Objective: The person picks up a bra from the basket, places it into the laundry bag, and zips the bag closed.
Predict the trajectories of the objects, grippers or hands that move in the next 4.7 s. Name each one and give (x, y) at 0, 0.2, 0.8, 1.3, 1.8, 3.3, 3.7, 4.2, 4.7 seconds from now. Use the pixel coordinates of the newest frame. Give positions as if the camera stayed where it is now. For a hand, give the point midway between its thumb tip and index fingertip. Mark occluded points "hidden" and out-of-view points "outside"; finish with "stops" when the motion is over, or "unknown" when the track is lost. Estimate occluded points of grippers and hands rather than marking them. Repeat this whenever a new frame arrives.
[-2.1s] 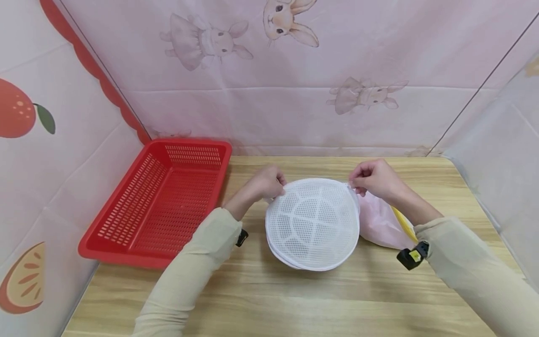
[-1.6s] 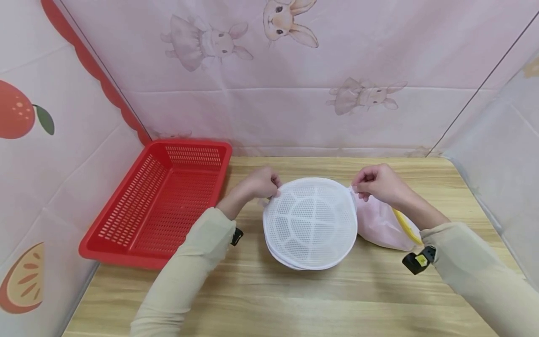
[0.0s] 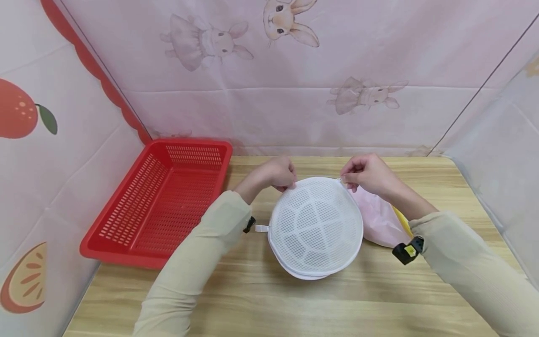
left hand: (290, 186) (287, 185) (276, 188) (273, 189) (278, 189) (292, 186) (285, 185) (273, 186) (272, 186)
right hand: (338, 178) (339, 179) (346, 190) (347, 187) (342, 177) (331, 176) (339, 180) (347, 186) (344, 182)

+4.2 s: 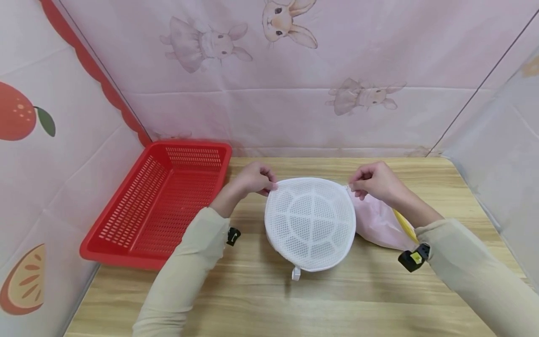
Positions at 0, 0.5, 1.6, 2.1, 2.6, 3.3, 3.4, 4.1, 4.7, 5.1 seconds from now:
round white mesh laundry bag: (310, 224) (309, 221) (320, 222) (325, 219) (324, 218) (319, 217) (317, 218) (314, 220) (319, 221) (320, 224)
left hand: (273, 186) (272, 186) (292, 184) (291, 183) (289, 183) (280, 183) (279, 184) (274, 189) (281, 190) (288, 187)
right hand: (346, 186) (343, 182) (329, 170) (328, 166) (333, 168) (348, 176) (350, 179) (349, 183) (343, 177) (332, 174)

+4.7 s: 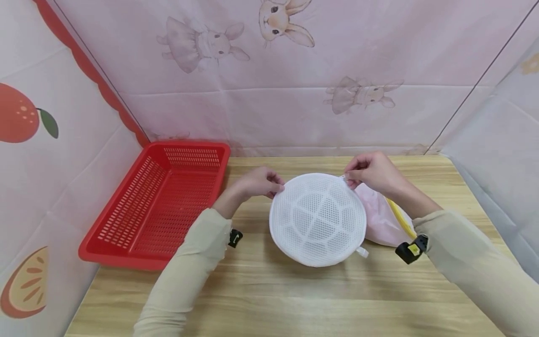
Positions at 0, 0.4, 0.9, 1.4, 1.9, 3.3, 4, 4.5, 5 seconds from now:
left hand: (279, 189) (286, 186) (294, 185) (291, 185) (288, 185) (275, 187) (279, 185) (291, 183) (297, 182)
right hand: (341, 175) (330, 172) (327, 169) (326, 170) (334, 173) (344, 180) (343, 178) (339, 171) (331, 168)

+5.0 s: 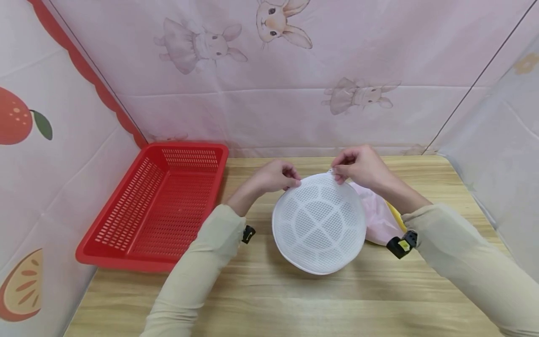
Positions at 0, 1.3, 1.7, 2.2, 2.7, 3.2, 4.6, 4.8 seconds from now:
right hand: (329, 169) (338, 174) (340, 175) (333, 169) (328, 165) (329, 166) (338, 172) (337, 170)

